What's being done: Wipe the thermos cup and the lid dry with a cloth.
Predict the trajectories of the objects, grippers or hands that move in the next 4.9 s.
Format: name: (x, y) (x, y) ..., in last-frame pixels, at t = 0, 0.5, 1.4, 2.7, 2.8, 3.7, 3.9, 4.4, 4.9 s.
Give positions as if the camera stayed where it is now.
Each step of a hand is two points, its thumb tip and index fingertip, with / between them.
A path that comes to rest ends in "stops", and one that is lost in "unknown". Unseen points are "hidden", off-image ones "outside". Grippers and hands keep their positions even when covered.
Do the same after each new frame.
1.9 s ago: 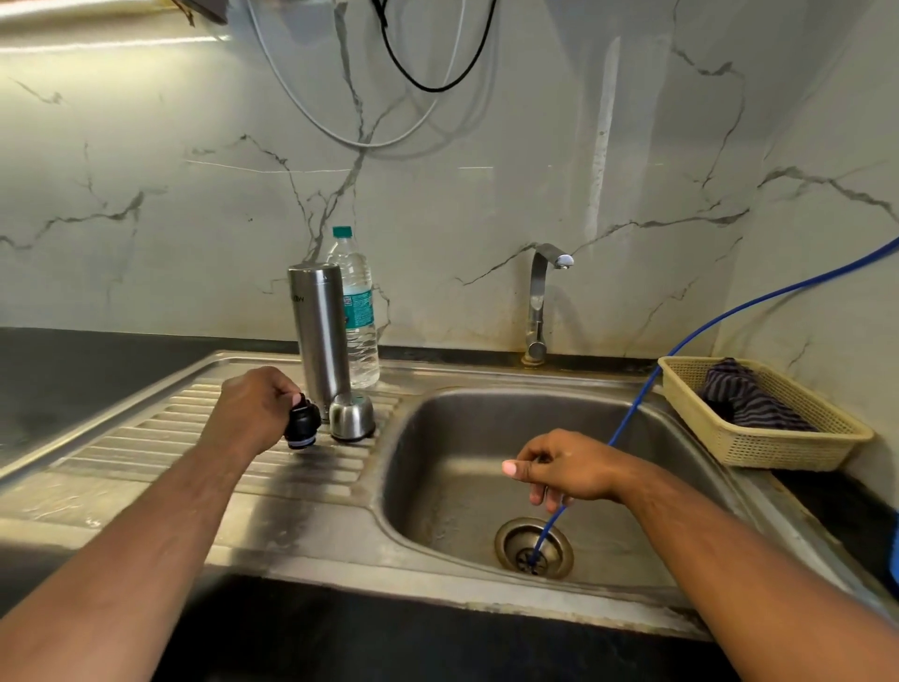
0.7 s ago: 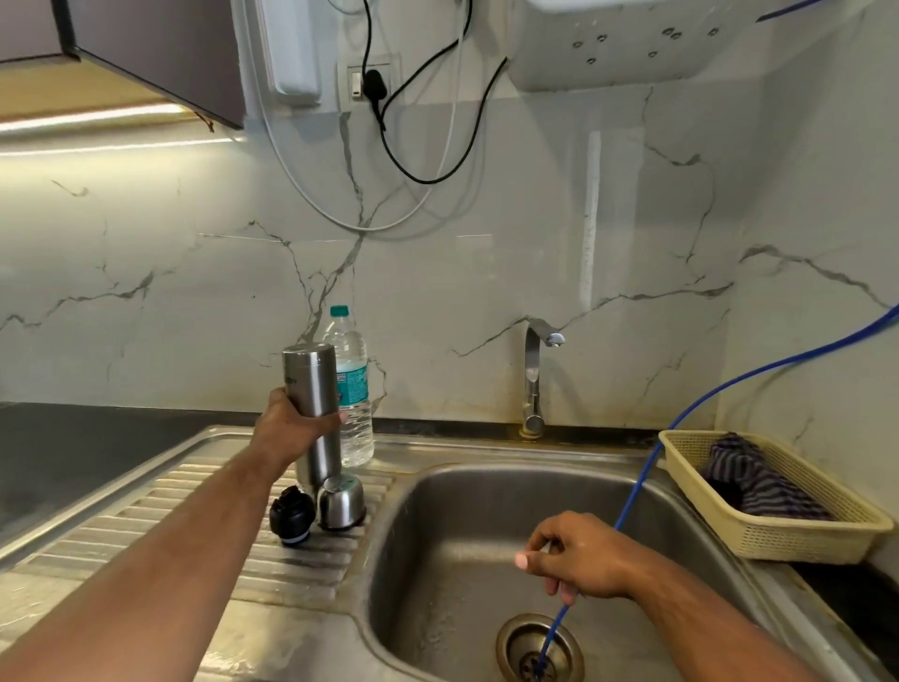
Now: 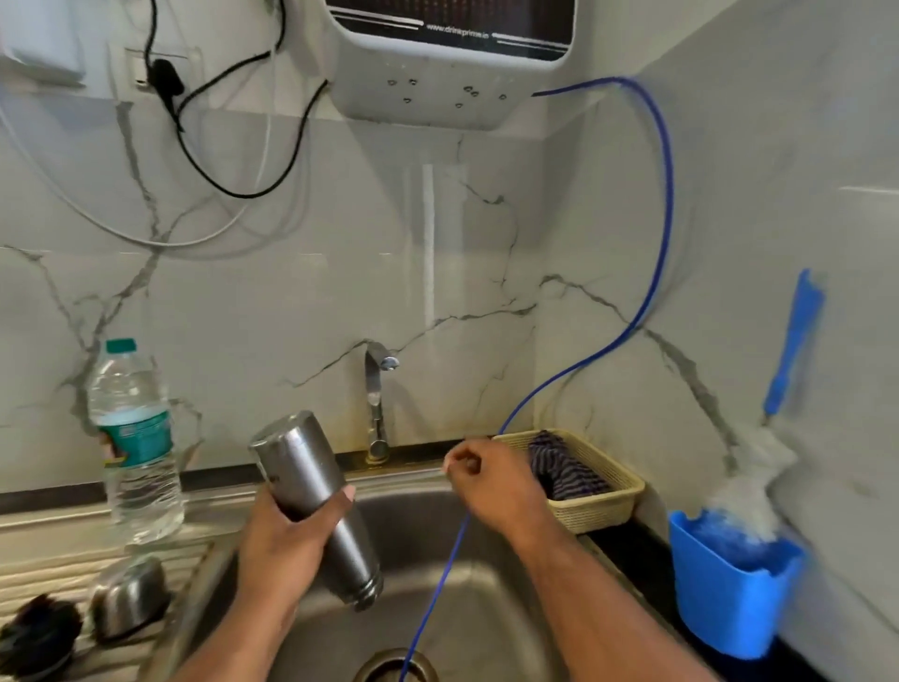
steel thermos flask: (317, 506) (355, 528) (335, 527) (309, 530) (320, 540) (355, 538) (329, 539) (348, 548) (367, 561)
purple checked cloth: (565, 468) (553, 470) (458, 425) (324, 574) (333, 555) (408, 475) (355, 525) (380, 509) (416, 495)
left hand: (360, 494)/(312, 484) (392, 513)/(343, 487) (360, 477)/(335, 472) (306, 444)/(354, 494) (311, 453)/(364, 495) (353, 465)/(396, 510) (325, 458)/(381, 491) (321, 464)/(390, 498) (368, 475)/(407, 524)
right hand: (449, 465)/(446, 471) (545, 456)/(561, 437) (467, 362)/(452, 393) (319, 625)/(291, 541) (322, 604)/(301, 518) (382, 466)/(396, 417) (330, 565)/(319, 488) (349, 532)/(344, 470) (388, 466)/(394, 428)

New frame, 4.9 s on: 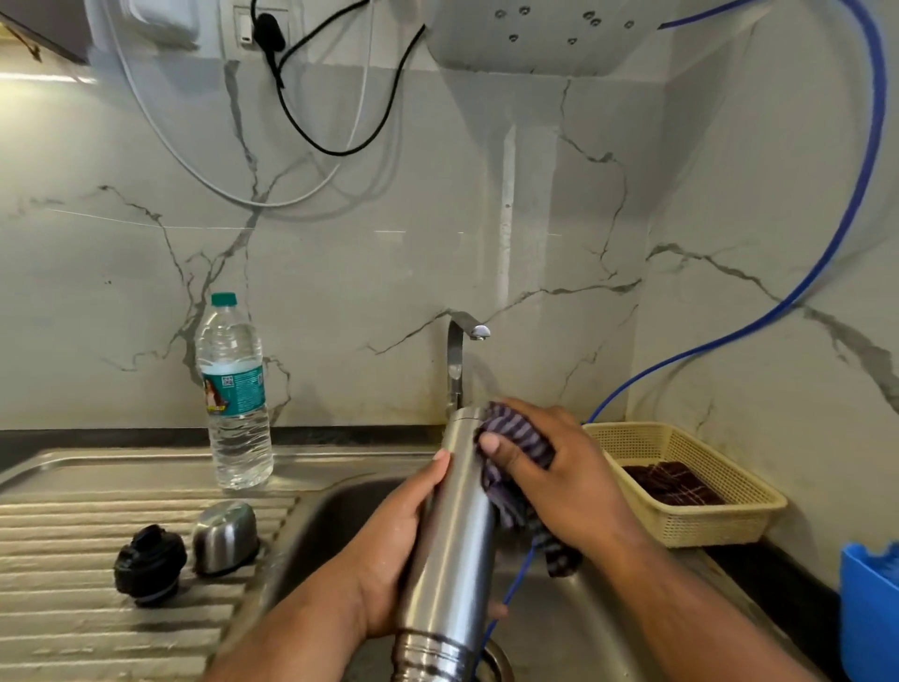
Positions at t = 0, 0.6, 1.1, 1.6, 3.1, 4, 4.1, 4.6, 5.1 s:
steel thermos flask: (454, 541) (457, 534) (451, 546) (466, 555) (430, 552) (425, 463) (445, 477) (422, 474) (407, 481)
purple checked cloth: (520, 478) (512, 459) (517, 462) (538, 457) (458, 534) (506, 453) (511, 444) (483, 458) (481, 471)
left hand: (459, 450)/(497, 508) (449, 436)/(499, 498) (461, 455)/(491, 495) (459, 454)/(498, 508) (411, 437)/(456, 475) (465, 515)/(437, 443) (471, 525)/(447, 447) (459, 518)/(434, 452) (452, 521)/(427, 458)
right hand: (483, 441)/(487, 401) (479, 463)/(471, 410) (484, 452)/(478, 407) (499, 435)/(499, 392) (468, 549)/(408, 493) (511, 458)/(471, 415) (505, 444)/(477, 402) (501, 483)/(450, 433) (503, 483)/(448, 436)

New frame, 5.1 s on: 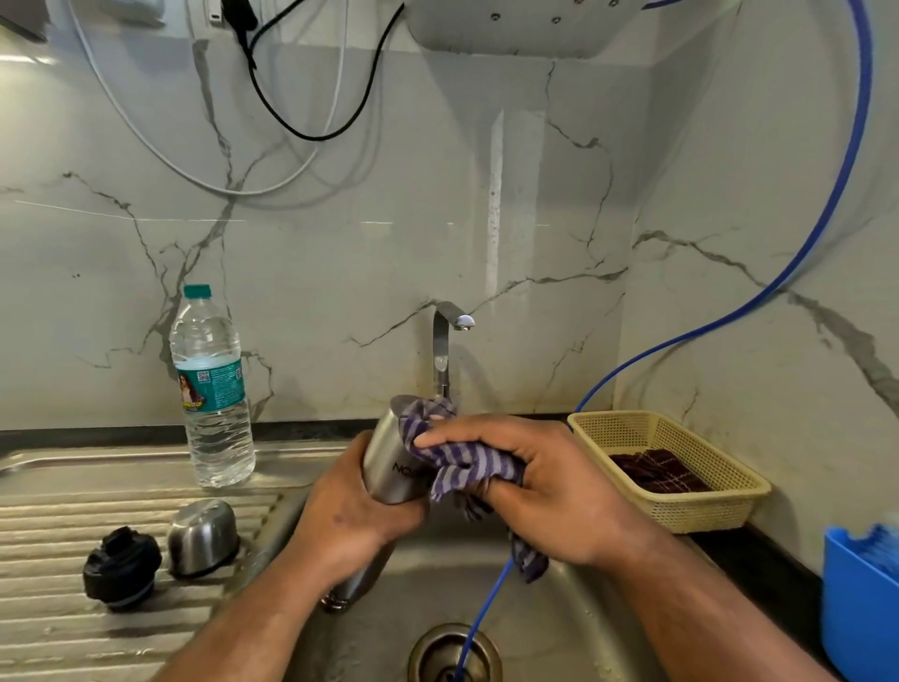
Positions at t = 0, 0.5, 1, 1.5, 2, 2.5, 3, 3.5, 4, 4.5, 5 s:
steel thermos flask: (389, 475) (412, 524) (423, 534) (424, 508) (394, 525) (381, 541) (365, 514) (351, 487) (375, 479) (379, 476) (357, 460)
purple checked cloth: (464, 464) (455, 447) (452, 442) (451, 465) (436, 487) (435, 526) (411, 551) (384, 565) (406, 521) (420, 513) (465, 483)
left hand: (436, 515)/(410, 451) (366, 401)/(437, 418) (375, 405)/(442, 425) (388, 427)/(415, 443) (372, 432)/(422, 467) (377, 419)/(419, 463) (341, 422)/(386, 459) (345, 402)/(368, 454) (370, 415)/(397, 443) (374, 417)/(385, 440) (324, 403)/(321, 433)
right hand: (487, 476)/(428, 429) (444, 474)/(418, 405) (442, 464)/(418, 401) (449, 489)/(409, 432) (441, 513)/(390, 462) (440, 544)/(382, 504) (426, 576)/(366, 542) (429, 598)/(365, 590) (443, 562)/(380, 555) (469, 556)/(407, 559) (492, 504)/(421, 479)

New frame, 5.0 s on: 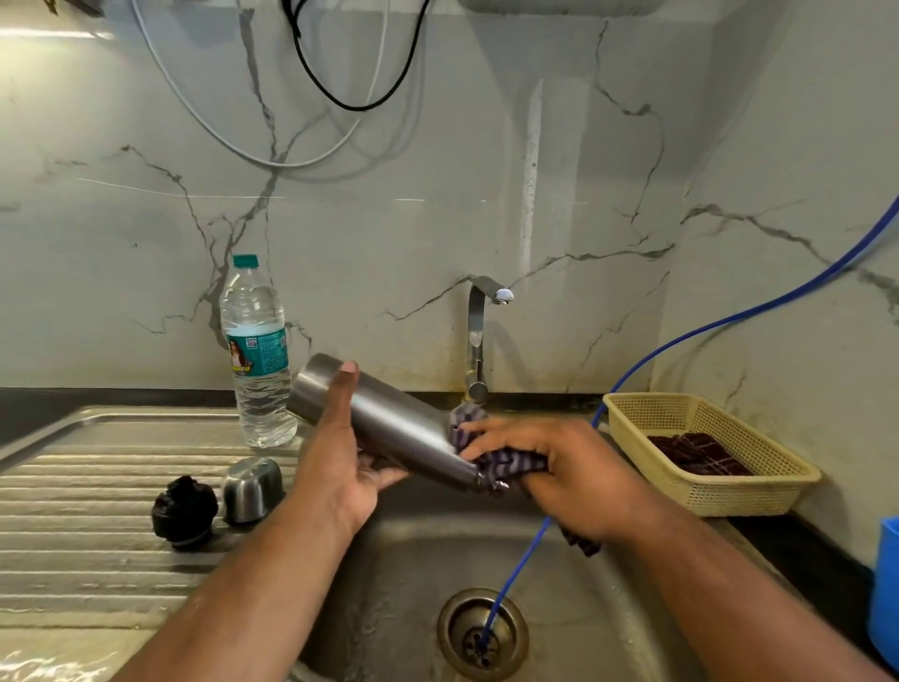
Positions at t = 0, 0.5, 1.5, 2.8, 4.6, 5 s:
steel thermos flask: (398, 426) (382, 404) (376, 409) (390, 407) (454, 454) (459, 446)
purple checked cloth: (503, 453) (448, 449) (465, 461) (484, 448) (474, 488) (509, 459)
left hand: (368, 370)/(363, 399) (349, 361)/(344, 379) (330, 357)/(327, 372) (354, 354)/(352, 353) (453, 408)/(464, 400) (497, 475)/(473, 422)
right hand: (528, 474)/(460, 446) (449, 512)/(459, 376) (441, 522)/(448, 373) (466, 488)/(470, 379) (476, 395)/(473, 368) (464, 434)/(465, 351)

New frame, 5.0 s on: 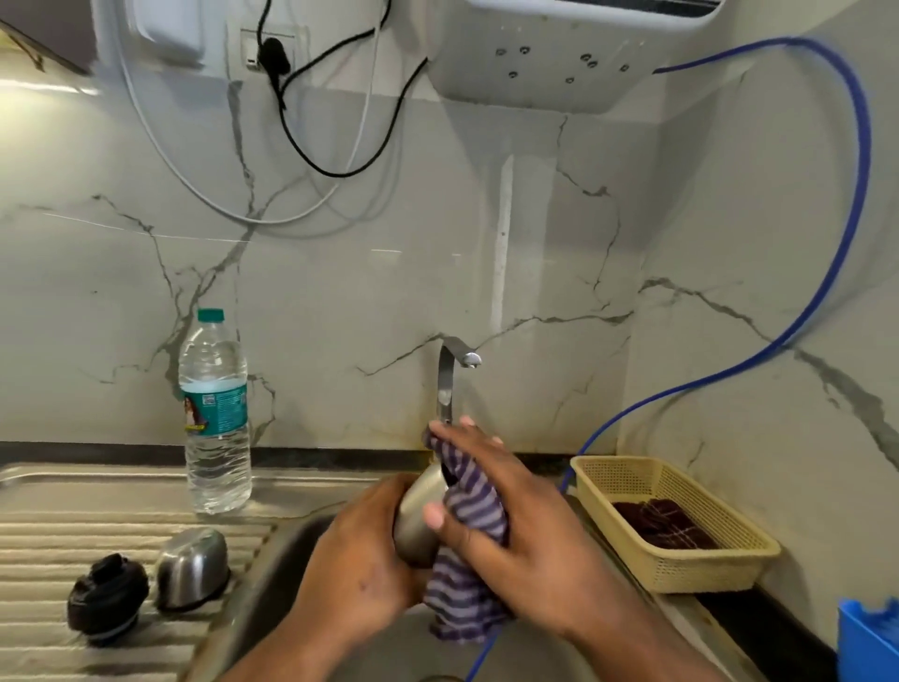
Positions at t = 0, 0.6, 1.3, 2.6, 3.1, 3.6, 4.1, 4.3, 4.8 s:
steel thermos flask: (420, 520) (419, 520) (360, 490) (449, 556) (435, 577) (387, 566) (330, 512) (335, 501) (419, 482)
purple checked cloth: (469, 541) (489, 522) (409, 560) (501, 532) (493, 543) (447, 596) (483, 539) (498, 523) (483, 514)
left hand: (459, 554)/(436, 493) (472, 549)/(436, 495) (317, 430)/(411, 451) (433, 480)/(462, 499) (439, 482)/(473, 516) (343, 451)/(427, 509) (312, 463)/(333, 487) (310, 468)/(334, 486) (412, 461)/(456, 498)
right hand: (424, 513)/(428, 423) (447, 489)/(452, 417) (361, 592)/(354, 484) (472, 467)/(461, 420) (457, 484)/(439, 438) (410, 549)/(377, 519) (500, 445)/(464, 468) (510, 434)/(472, 464) (449, 487)/(479, 425)

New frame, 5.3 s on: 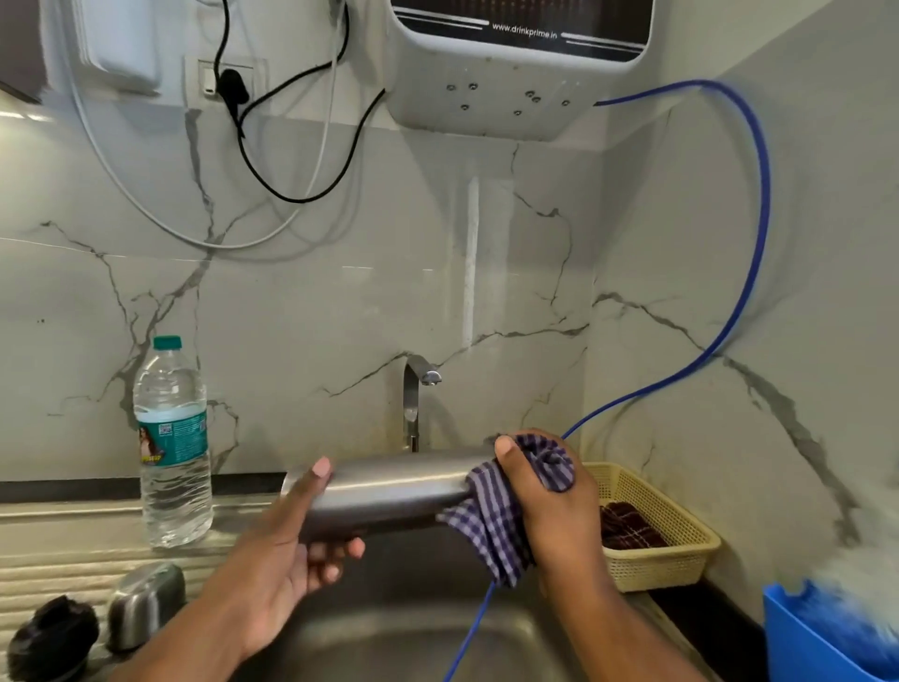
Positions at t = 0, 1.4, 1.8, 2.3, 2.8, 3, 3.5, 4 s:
steel thermos flask: (398, 492) (405, 611) (400, 571) (381, 578) (375, 540) (294, 489) outside (9, 504)
purple checked cloth: (506, 503) (507, 526) (549, 503) (610, 483) (569, 424) (511, 440) (459, 466) (440, 483)
left hand: (346, 464)/(347, 484) outside/(413, 620) (440, 582)/(439, 599) (414, 539)/(415, 580) (396, 507)/(393, 539) (327, 503)/(299, 483) (17, 463)/outside (65, 518)/outside
right hand: (494, 441)/(502, 447) (487, 457)/(491, 467) (548, 440)/(555, 466) (604, 460)/(655, 434) (557, 435)/(588, 382) (502, 450)/(525, 386) (451, 477)/(466, 405) (434, 491)/(442, 417)

